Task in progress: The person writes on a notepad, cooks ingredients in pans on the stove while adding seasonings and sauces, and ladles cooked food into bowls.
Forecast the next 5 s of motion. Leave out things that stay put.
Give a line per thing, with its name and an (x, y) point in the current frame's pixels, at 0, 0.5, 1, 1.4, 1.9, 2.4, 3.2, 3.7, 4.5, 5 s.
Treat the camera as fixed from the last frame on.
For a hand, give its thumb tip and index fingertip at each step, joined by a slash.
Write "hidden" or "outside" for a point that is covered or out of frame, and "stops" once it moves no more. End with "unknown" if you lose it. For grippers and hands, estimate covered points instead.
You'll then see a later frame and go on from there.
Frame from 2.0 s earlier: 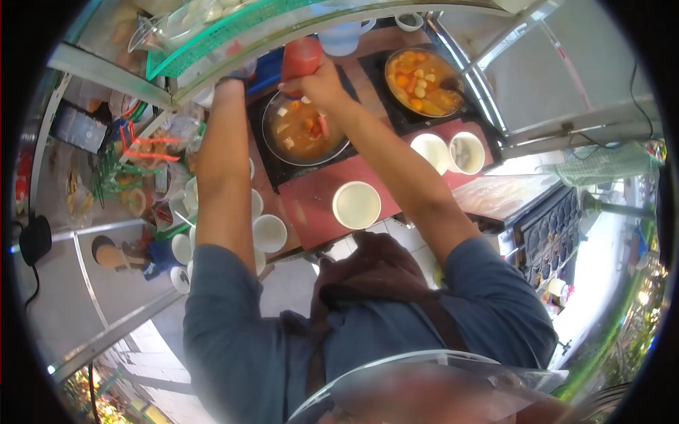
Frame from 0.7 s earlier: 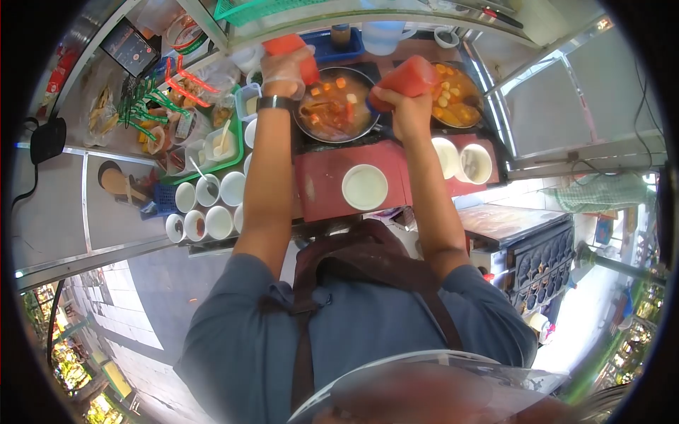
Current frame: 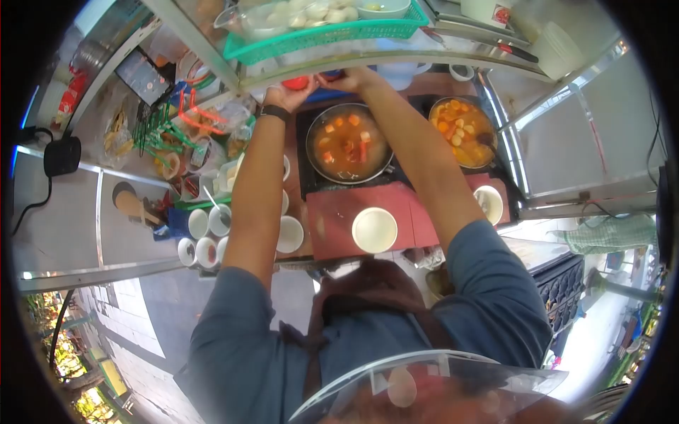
white paper bowl: (375, 229) (375, 229) (355, 227) stops
metal saucepan of rice cakes: hidden hidden hidden hidden hidden (409, 272) (387, 307) (361, 303) (349, 298) (347, 300)
black slotted spoon: hidden hidden hidden hidden hidden (408, 269) (386, 297) (386, 295) (373, 276) (373, 219)
left hand: (289, 65)/(301, 66) (292, 79)/(308, 82) (369, 251)/(373, 208) (360, 328)/(365, 307) (345, 350)/(346, 338) (384, 325)/(381, 322) (376, 347)/(374, 351) (349, 344)/(346, 350) (328, 339)/(323, 347) (325, 342)/(323, 347)
right hand: (331, 51)/(325, 55) (402, 304)/(406, 307) (403, 264)/(403, 260) (400, 220)/(405, 218) (412, 236)/(413, 236) (398, 308)/(399, 305) (421, 299)/(411, 293) (413, 292)/(409, 289) (405, 275)/(395, 267) (400, 216)/(390, 208)

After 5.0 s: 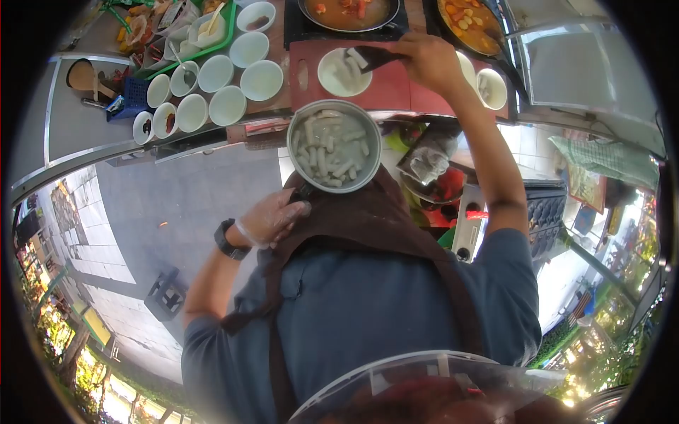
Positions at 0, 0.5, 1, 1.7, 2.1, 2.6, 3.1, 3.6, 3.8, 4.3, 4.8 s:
white paper bowl: (490, 89) (490, 89) (490, 89) (490, 89) (490, 89) (488, 89) (486, 89) (484, 89) (487, 91) (488, 1) outside
metal saucepan of rice cakes: (334, 146) (349, 138) (373, 141) (387, 128) (388, 159) (411, 137) hidden hidden hidden hidden hidden
black slotted spoon: (373, 58) (368, 117) (378, 116) (391, 101) (404, 144) (411, 132) hidden hidden hidden hidden hidden
left hand: (303, 202)/(300, 214) (316, 193)/(310, 207) (333, 189)/(326, 202) (343, 171)/(330, 189) (344, 192)/(331, 195) (393, 169)/(386, 167) (412, 114)/(408, 117) (422, 153)/(415, 157) (453, 80)/(441, 83) (454, 94)/(447, 66) (466, 95)/(475, 54)
right hand: (405, 59)/(395, 48) (421, 117)/(410, 111) (416, 127)/(408, 117) (429, 121)/(426, 106) (429, 165)/(438, 149) (421, 185)/(435, 176) (415, 164)/(433, 155) (498, 102)/(495, 104) (503, 91)/(500, 87) (496, 15)/(503, 4) (506, 12)/(519, 9)

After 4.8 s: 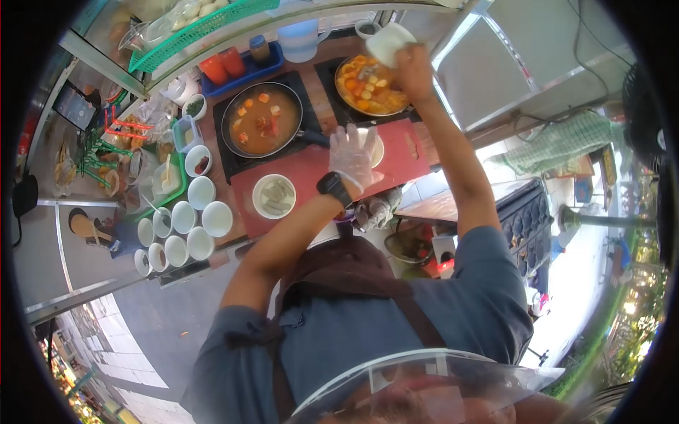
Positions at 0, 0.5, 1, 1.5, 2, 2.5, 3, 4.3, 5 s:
white paper bowl: (389, 45) (397, 136) stops
dark plastic ladle: (403, 88) (403, 88) (405, 70) (389, 81) (398, 80) (393, 81) (372, 118) (368, 139) (361, 125)
left hand: (380, 172)/(372, 129) (392, 185)/(387, 157) (396, 178)/(396, 181) (395, 176)/(394, 178) (396, 177)/(392, 178) (410, 122)/(410, 107) (397, 140)/(397, 138) (396, 166)/(410, 161) (390, 115)/(397, 98)
right hand: (388, 64)/(396, 53) (419, 128)/(424, 127) (428, 82)/(425, 74) (415, 79)/(411, 76) (427, 89)/(422, 81) (419, 126)/(416, 102) (365, 5)/(368, 6) (400, 130)/(397, 119) (396, 135)/(391, 123)

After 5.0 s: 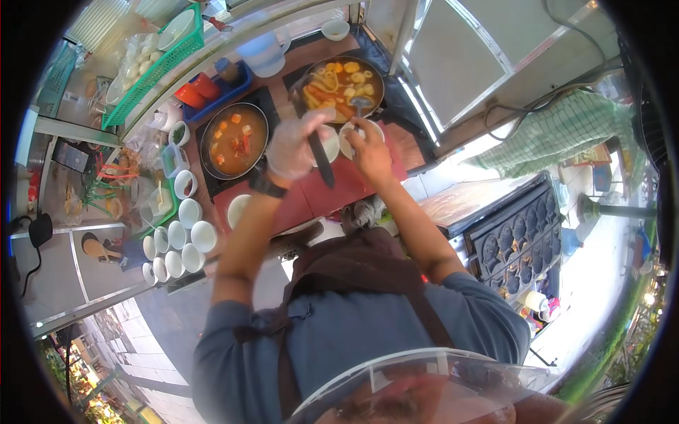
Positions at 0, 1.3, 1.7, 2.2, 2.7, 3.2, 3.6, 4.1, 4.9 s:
dark plastic ladle: (314, 140) (297, 78) (313, 83) (310, 86) (318, 101) (320, 73) (290, 79) (326, 80) (337, 73)
small metal ladle: (359, 113) (357, 95) (365, 91) (382, 87) (378, 112) (374, 88) (382, 111) (367, 89) (375, 75)
left hand: (324, 132)/(328, 112) (296, 65)/(306, 69) (312, 67)/(319, 73) (308, 81)/(317, 88) (319, 96)/(329, 101) (324, 65)/(335, 75) (285, 64)/(295, 67) (333, 74)/(336, 76) (345, 66)/(350, 72)
right hand: (355, 144)/(346, 133) (361, 87)/(361, 85) (376, 77)/(369, 81) (405, 75)/(395, 78) (389, 106)/(389, 103) (379, 76)/(377, 82) (401, 90)/(394, 94) (375, 80)/(377, 78) (384, 69)/(382, 66)

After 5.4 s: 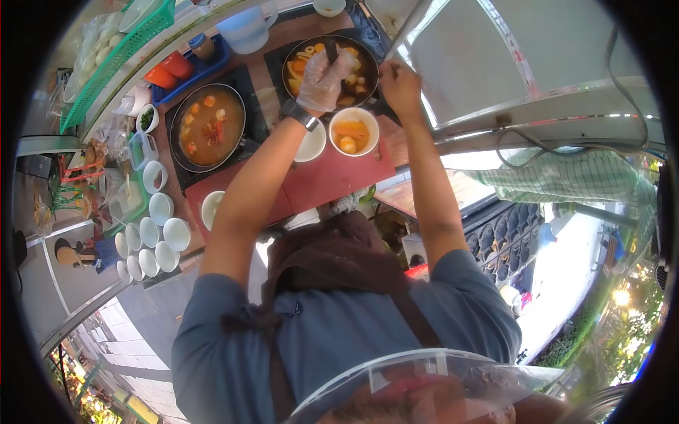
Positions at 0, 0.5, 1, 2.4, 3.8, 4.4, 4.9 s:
dark plastic ladle: (333, 60) (330, 62) (338, 62) (314, 71) (300, 73) (329, 113) (305, 97)
small metal ladle: (376, 72) (389, 78) (379, 75) (352, 73) (359, 79) (384, 114) (380, 112)
left hand: (345, 58)/(351, 64) (337, 60)/(339, 63) (346, 58)/(351, 64) (321, 63)/(327, 66) (304, 61)/(310, 66) (331, 113)/(338, 111) (301, 88)/(311, 87)
right hand: (384, 65)/(385, 66) (409, 65)/(400, 70) (389, 62)/(387, 67) (361, 65)/(361, 65) (378, 61)/(370, 66) (402, 102)/(398, 106) (404, 94)/(400, 94)

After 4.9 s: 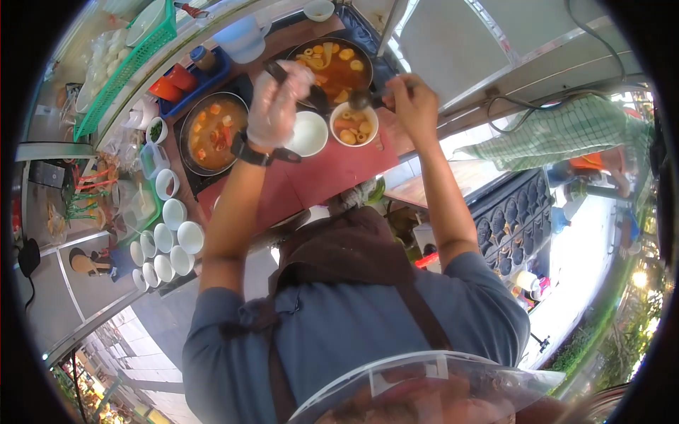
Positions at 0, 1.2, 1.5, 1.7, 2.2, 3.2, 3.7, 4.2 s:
dark plastic ladle: (299, 88) (286, 52) (305, 45) (306, 39) (295, 49) (269, 63) (281, 62) (290, 57)
small metal ladle: (373, 100) (339, 44) (340, 39) (342, 42) (347, 52) (379, 113) (334, 50) (327, 52)
left hand: (294, 80)/(304, 79) (287, 41)/(292, 41) (306, 33)/(312, 35) (311, 33)/(316, 32) (304, 43)/(309, 43) (253, 60)/(268, 56) (285, 53)/(292, 53) (295, 53)/(302, 53)
right hand: (394, 80)/(390, 82) (341, 41)/(339, 37) (347, 37)/(346, 34) (348, 37)/(347, 38) (364, 41)/(358, 43) (402, 106)/(396, 105) (345, 47)/(342, 43) (338, 45)/(336, 42)

